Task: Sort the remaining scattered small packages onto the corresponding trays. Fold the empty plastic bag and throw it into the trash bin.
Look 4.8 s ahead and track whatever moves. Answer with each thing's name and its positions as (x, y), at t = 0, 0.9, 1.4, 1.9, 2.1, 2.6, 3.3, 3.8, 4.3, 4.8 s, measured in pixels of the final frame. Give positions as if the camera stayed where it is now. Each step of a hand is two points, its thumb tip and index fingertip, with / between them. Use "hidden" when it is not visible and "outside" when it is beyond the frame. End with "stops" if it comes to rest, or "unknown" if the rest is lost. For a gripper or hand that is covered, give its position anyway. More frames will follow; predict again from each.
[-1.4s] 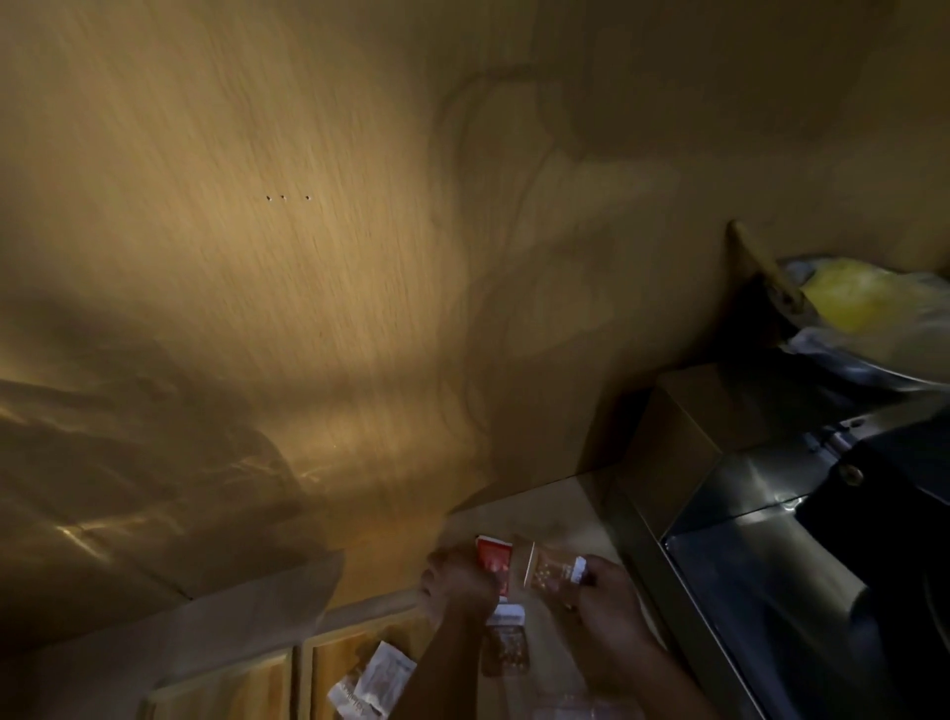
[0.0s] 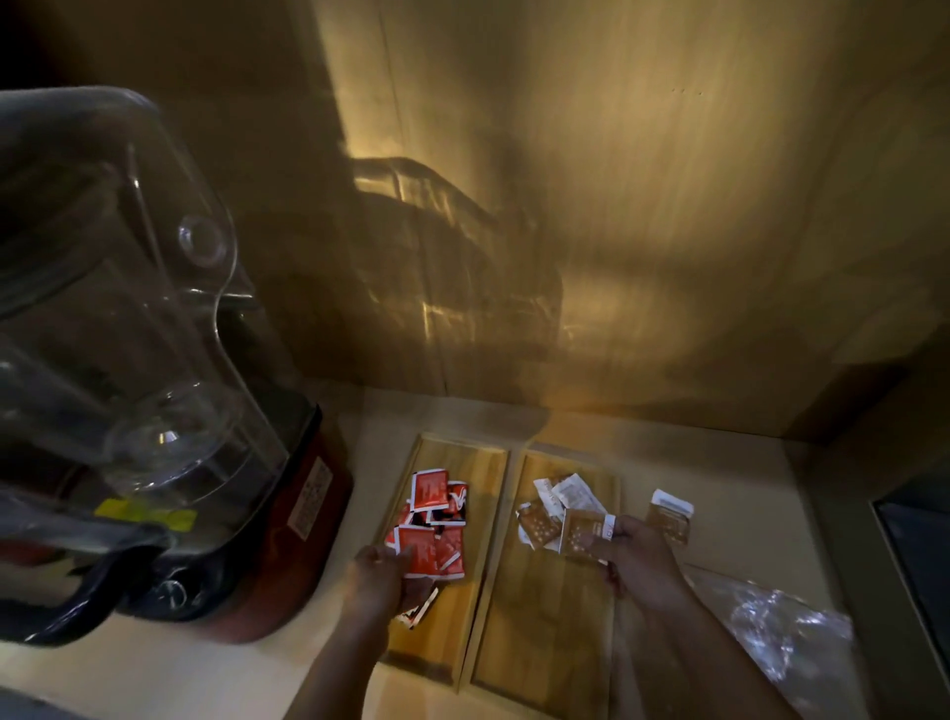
red sachet: (417, 551) (409, 570) (408, 577) stops
brown sachet with white top: (586, 533) (542, 589) (546, 586) (546, 586) (546, 586) hidden hidden hidden hidden hidden
brown sachet with white top: (669, 517) (669, 517) (669, 517) (666, 513) (639, 509) (543, 577) stops
clear plastic zip bag: (772, 646) (772, 646) (772, 646) (772, 646) (772, 646) (772, 646) (716, 718) outside outside (696, 660)
left hand: (404, 554)/(403, 559) (465, 576)/(448, 538) (526, 601)/(498, 551) (525, 603)/(498, 557) (522, 603)/(497, 557) (526, 605)/(501, 555) (654, 617)/(626, 558) (710, 718)/(688, 633) (739, 700)/(713, 696) (679, 622)/(683, 599)
right hand: (584, 537)/(590, 545) (560, 583)/(573, 590) (641, 556)/(633, 558) (654, 518)/(687, 521) (628, 505)/(626, 502) (545, 579)/(559, 576) (738, 621)/(743, 625) (764, 718)/outside (789, 709)/outside (749, 640)/(750, 633)

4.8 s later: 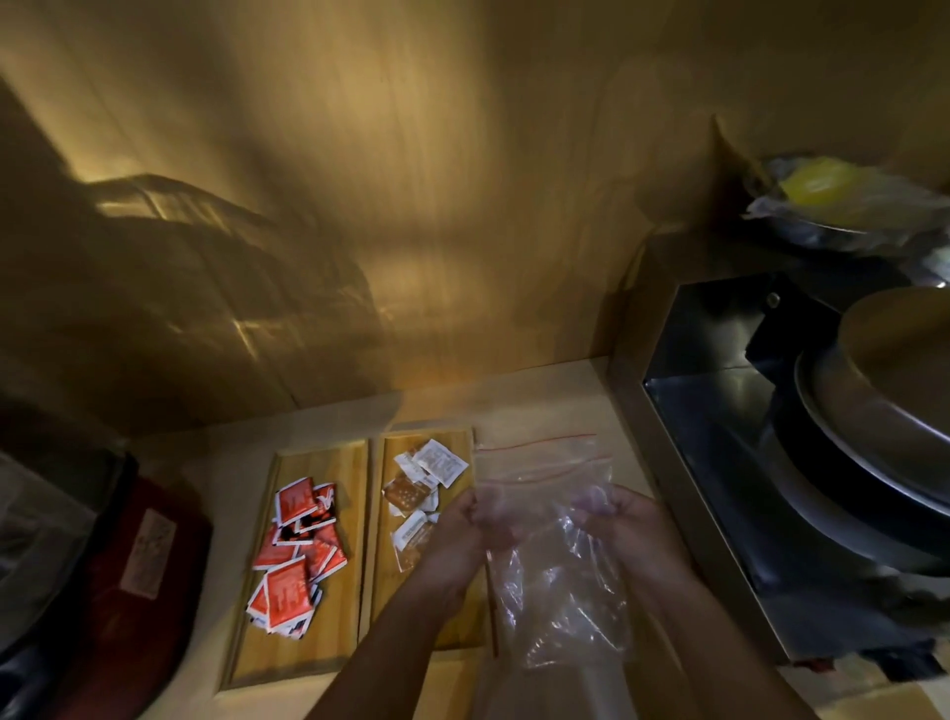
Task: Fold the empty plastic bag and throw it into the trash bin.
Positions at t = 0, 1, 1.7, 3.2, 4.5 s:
clear plastic zip bag: (552, 552) (520, 573) (524, 540) (234, 706) outside
left hand: (517, 523)/(520, 505) (468, 469)/(485, 477) (475, 523)/(495, 513) outside outside
right hand: (567, 514)/(567, 509) (543, 503)/(550, 508) (549, 527)/(541, 517) outside/(291, 642) outside

